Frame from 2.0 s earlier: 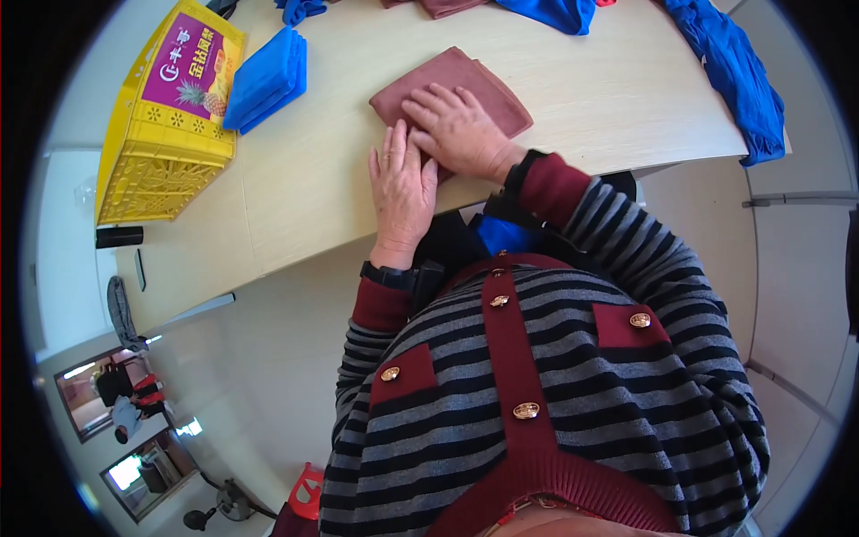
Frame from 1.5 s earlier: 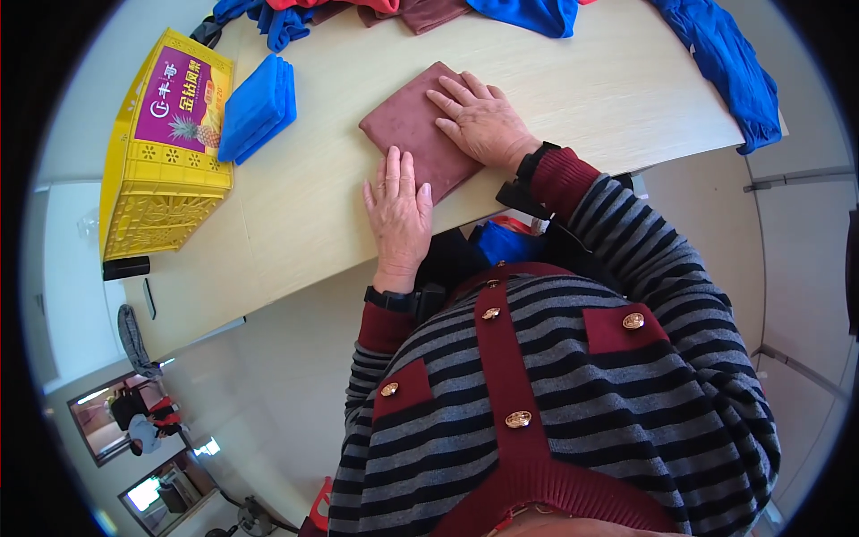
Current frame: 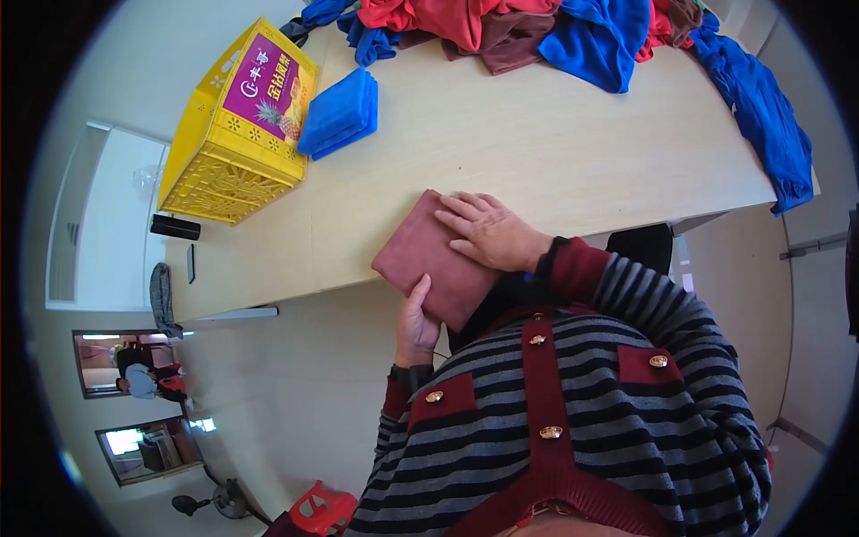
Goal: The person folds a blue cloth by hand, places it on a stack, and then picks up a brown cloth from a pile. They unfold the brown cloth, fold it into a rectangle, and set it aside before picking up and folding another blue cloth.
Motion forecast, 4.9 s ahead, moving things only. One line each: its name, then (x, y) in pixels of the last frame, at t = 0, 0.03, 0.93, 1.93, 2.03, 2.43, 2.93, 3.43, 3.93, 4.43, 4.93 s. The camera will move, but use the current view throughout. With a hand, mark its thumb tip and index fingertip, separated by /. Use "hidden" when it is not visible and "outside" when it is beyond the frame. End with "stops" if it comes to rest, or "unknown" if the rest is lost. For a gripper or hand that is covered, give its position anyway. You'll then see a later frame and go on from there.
folded brown cloth: (438, 259) (433, 258) (332, 99) stops
blue cloth: hidden hidden hidden outside outside outside (544, 57) (531, 145) (528, 129) (507, 134) (437, 193)
left hand: (422, 274)/(426, 257) (416, 270)/(419, 252) (318, 109)/(326, 105) (450, 1)/(442, 3) outside outside (495, 135)/(501, 135) (445, 222)/(446, 220) (530, 207)/(513, 183) (437, 224)/(442, 213) (299, 232)/(311, 216)

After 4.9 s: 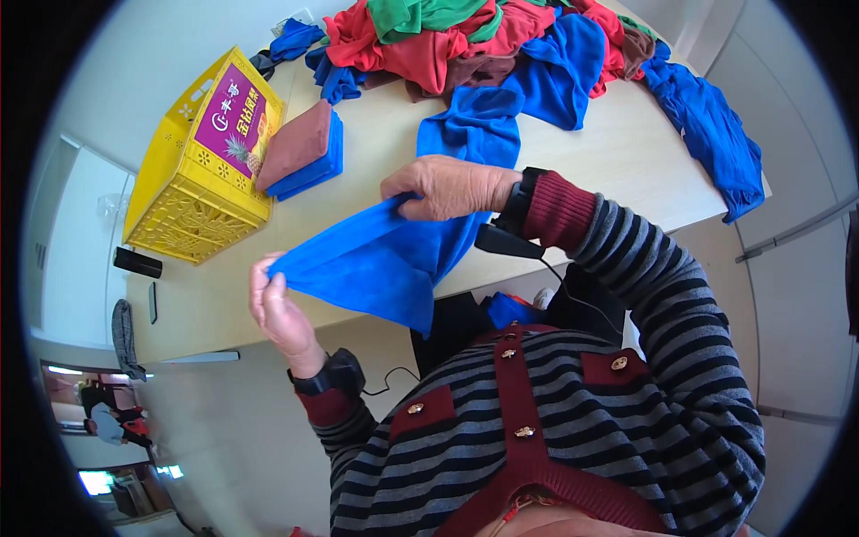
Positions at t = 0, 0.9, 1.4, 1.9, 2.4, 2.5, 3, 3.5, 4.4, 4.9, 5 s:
blue cloth: (416, 235) (406, 235) (410, 231) (478, 160) (451, 201) (453, 214) (452, 225) (472, 246) (477, 235) (467, 233) (467, 231)
left hand: (277, 276)/(287, 260) (212, 292)/(210, 279) (207, 279)/(206, 268) (157, 269)/(157, 249) (228, 216)/(233, 207) (262, 209)/(267, 205) (307, 187)/(308, 188) (451, 202)/(446, 205) (458, 198)/(454, 192) (434, 161)/(434, 158) (434, 160)/(435, 156)
right hand: (406, 213)/(395, 208) (568, 137)/(563, 133) (580, 130)/(578, 128) (688, 44)/(682, 48) (641, 73)/(635, 74) (612, 93)/(609, 95) (549, 116)/(547, 119) (462, 195)/(461, 196) (478, 208)/(473, 208) (489, 223)/(486, 222) (494, 224)/(490, 222)

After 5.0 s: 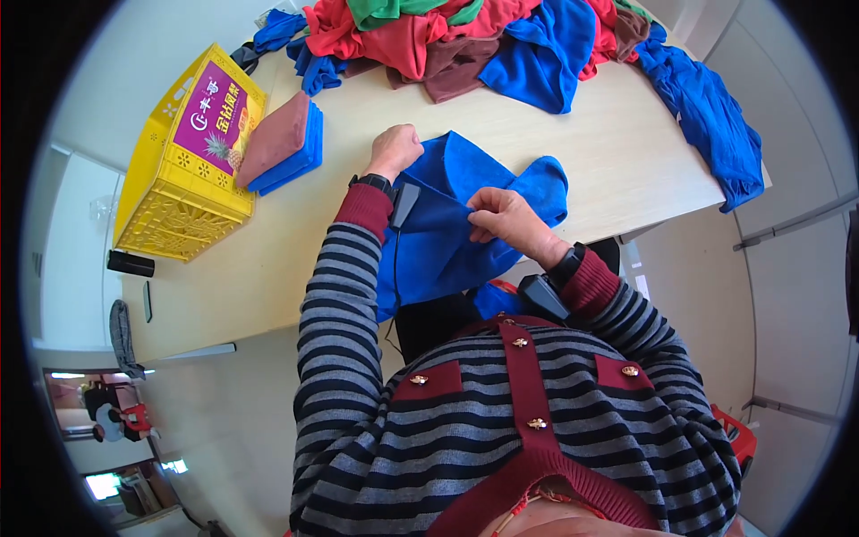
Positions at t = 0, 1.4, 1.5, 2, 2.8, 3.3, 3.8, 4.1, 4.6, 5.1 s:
blue cloth: (443, 222) (488, 123) (496, 121) (450, 111) (479, 174) stops
left hand: (411, 148)/(413, 143) (290, 34)/(300, 32) (301, 32)/(313, 29) (238, 80)/(241, 74) (435, 135)/(435, 132) (399, 240)/(391, 258) (396, 235)/(399, 245) (397, 253)/(386, 259) (410, 248)/(397, 249) (405, 252)/(397, 251)
right hand: (470, 214)/(466, 212) (663, 56)/(649, 53) (661, 59)/(651, 59) (602, 74)/(591, 76) (576, 212)/(572, 206) (584, 209)/(571, 191) (587, 204)/(574, 197) (589, 203)/(577, 196) unknown

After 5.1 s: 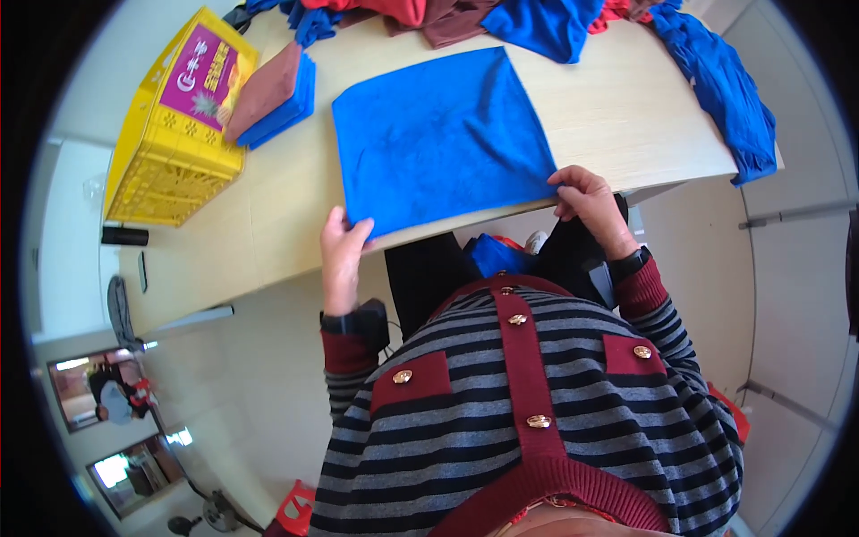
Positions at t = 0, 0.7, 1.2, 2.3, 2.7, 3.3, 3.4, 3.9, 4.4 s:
left hand: (369, 217)/(362, 216) (339, 112)/(331, 105) (351, 98)/(348, 94) (363, 101)/(354, 99) (335, 92)/(323, 96) (312, 100)/(309, 95) (315, 104)/(314, 101) (333, 92)/(333, 96) (354, 80)/(350, 90)
right hand: (560, 185)/(549, 180) (507, 64)/(516, 73) (500, 55)/(509, 57) (507, 54)/(509, 50) (519, 48)/(517, 48) (524, 33)/(521, 34) (523, 35)/(519, 36) (522, 38)/(517, 37) (522, 48)/(519, 47)

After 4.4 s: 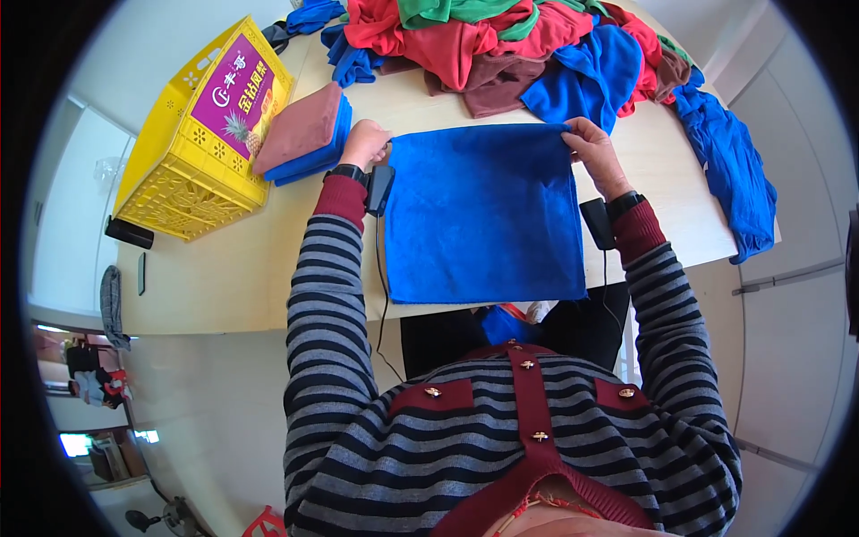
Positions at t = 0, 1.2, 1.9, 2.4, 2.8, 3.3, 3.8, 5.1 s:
blue cloth: (483, 215) (474, 205) (477, 214) (477, 207) (473, 196) (476, 198) (471, 194) (454, 77)
left hand: (392, 135)/(387, 145) (359, 125)/(359, 120) (400, 295)/(401, 282) (388, 269)/(388, 263) (374, 242)/(375, 234) (384, 246)/(385, 237) (384, 262)/(379, 249) (293, 117)/(297, 107)
right hand: (561, 133)/(558, 132) (562, 109)/(559, 108) (569, 282)/(563, 263) (575, 279)/(572, 268) (575, 256)/(576, 246) (575, 249)/(573, 240) (574, 231)/(570, 227) (626, 68)/(623, 58)

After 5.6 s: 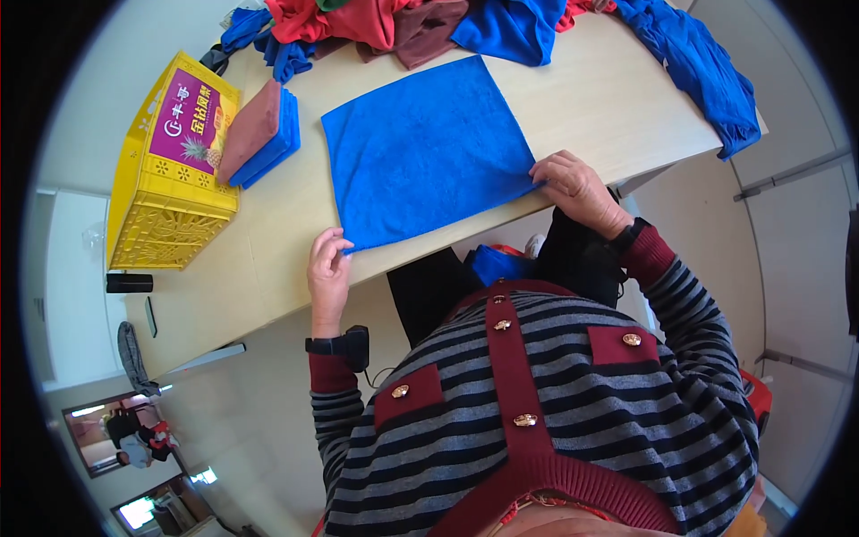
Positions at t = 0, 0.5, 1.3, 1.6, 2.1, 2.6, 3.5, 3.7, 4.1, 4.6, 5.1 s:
blue cloth: (427, 153) (429, 162) (429, 162) (429, 162) (429, 162) (429, 162) (429, 162) (429, 162) (431, 167) (435, 190) (422, 160)
left hand: (348, 256)/(350, 248) (353, 269)/(354, 262) (371, 206)/(344, 183) (368, 168)/(343, 146) (372, 133)/(350, 116) (355, 134)/(329, 124) (402, 209)/(375, 182) unknown
right hand: (544, 188)/(539, 182) (542, 189)/(538, 178) (494, 161)/(498, 120) (468, 131)/(467, 99) (414, 108)/(420, 79) (455, 85)/(465, 61) (450, 191)/(449, 152) (489, 177)/(492, 137) (523, 213)/(502, 169) (551, 217)/(528, 201) (472, 101)/(479, 93)

